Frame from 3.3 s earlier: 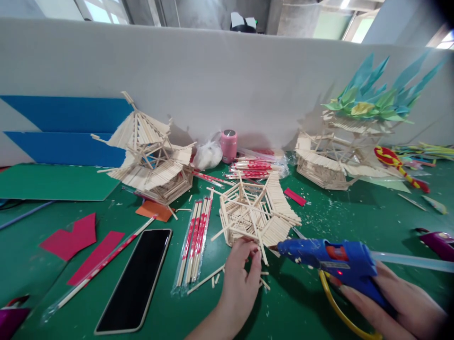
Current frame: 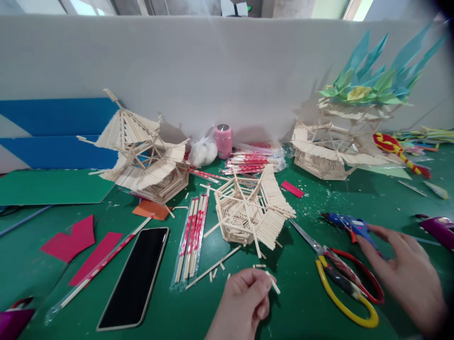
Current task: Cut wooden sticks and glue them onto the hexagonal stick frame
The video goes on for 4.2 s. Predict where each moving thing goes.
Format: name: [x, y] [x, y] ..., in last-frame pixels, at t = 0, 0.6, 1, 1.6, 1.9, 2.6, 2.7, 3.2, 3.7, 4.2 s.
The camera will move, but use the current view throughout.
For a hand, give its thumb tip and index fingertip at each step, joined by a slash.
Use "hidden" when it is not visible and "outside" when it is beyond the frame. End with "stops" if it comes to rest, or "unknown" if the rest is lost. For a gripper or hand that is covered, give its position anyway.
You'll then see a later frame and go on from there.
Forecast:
short cut wooden stick: [274, 285] [278, 278] [272, 256] [262, 246] stops
left hand: [273, 275]/[272, 288] [275, 272]/[277, 288] [264, 269]/[264, 274] [266, 250]/[262, 250] [265, 248]/[262, 254] [264, 243]/[263, 254] [265, 243]/[263, 253] [258, 245]/[259, 256] [258, 261]/[263, 236] [259, 261]/[265, 240]
right hand: [359, 240]/[360, 232] [288, 284]/[289, 291] [283, 268]/[282, 266] [274, 259]/[269, 258] [274, 255]/[270, 255] [276, 252]/[270, 252] [276, 252]/[270, 250] [276, 252]/[273, 246] stops

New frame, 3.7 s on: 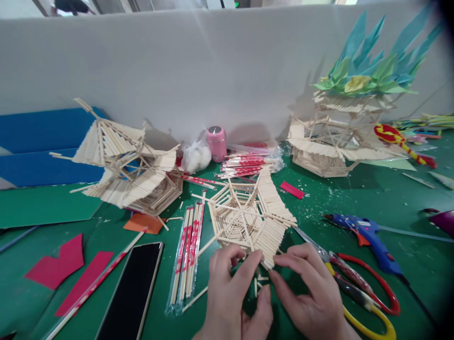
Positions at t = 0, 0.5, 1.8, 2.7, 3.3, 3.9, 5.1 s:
left hand: [258, 283]/[262, 254] [259, 283]/[264, 258] [258, 287]/[264, 260] [258, 284]/[267, 259] [253, 285]/[258, 256] [253, 282]/[248, 258] [261, 275]/[263, 265]

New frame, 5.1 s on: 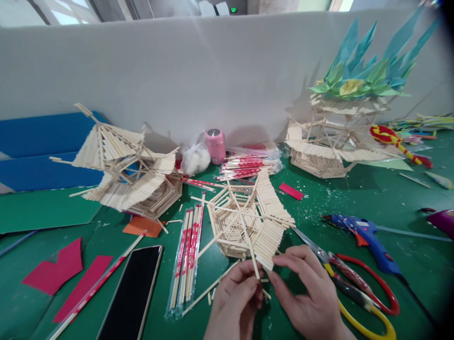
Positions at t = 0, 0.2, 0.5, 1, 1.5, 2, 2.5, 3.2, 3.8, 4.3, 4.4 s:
left hand: [261, 277]/[263, 267] [261, 276]/[263, 267] [261, 275]/[263, 267] [261, 275]/[262, 268] [262, 275]/[262, 267] [260, 276]/[258, 271] [264, 285]/[265, 260] [226, 288]/[229, 268] [239, 321]/[248, 323] [245, 310]/[253, 313] [252, 314]/[260, 317]
right hand: [277, 270]/[275, 264] [278, 270]/[275, 265] [277, 270]/[274, 265] [278, 269]/[274, 264] [277, 269]/[274, 264] [279, 273]/[276, 263] [277, 272]/[275, 261] [301, 272]/[302, 255] [271, 290]/[264, 286] [255, 297]/[252, 305] [260, 303]/[256, 310]

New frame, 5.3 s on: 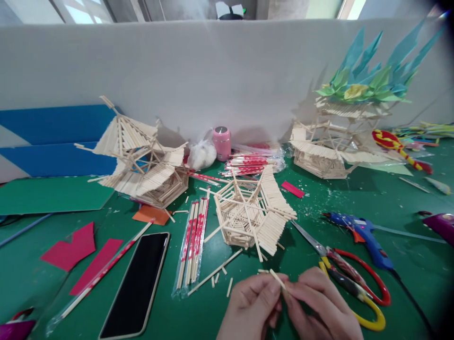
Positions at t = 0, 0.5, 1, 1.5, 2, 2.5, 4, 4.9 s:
short cut wooden stick: [278, 280] [269, 259] [267, 257] stops
left hand: [280, 285]/[290, 286] [261, 263]/[259, 261] [266, 255]/[265, 262] [268, 255]/[264, 267] [265, 252]/[264, 265] [267, 251]/[264, 264] [270, 252]/[266, 263] [266, 254]/[266, 262]
right hand: [288, 288]/[286, 294] [279, 270]/[276, 272] [276, 266]/[273, 268] [276, 264]/[274, 266] [277, 264]/[274, 266] [278, 262]/[274, 264] [280, 261]/[278, 266] [281, 263]/[278, 269]

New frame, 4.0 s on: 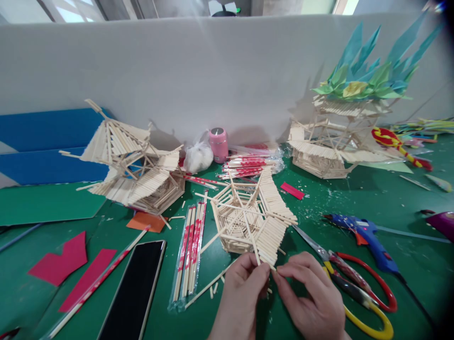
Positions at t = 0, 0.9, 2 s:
short cut wooden stick: [270, 265] [269, 266] outside
left hand: [270, 263]/[267, 275] [266, 265]/[267, 274] outside
right hand: [281, 272]/[279, 278] [283, 275]/[280, 282] [324, 315]/[319, 300]

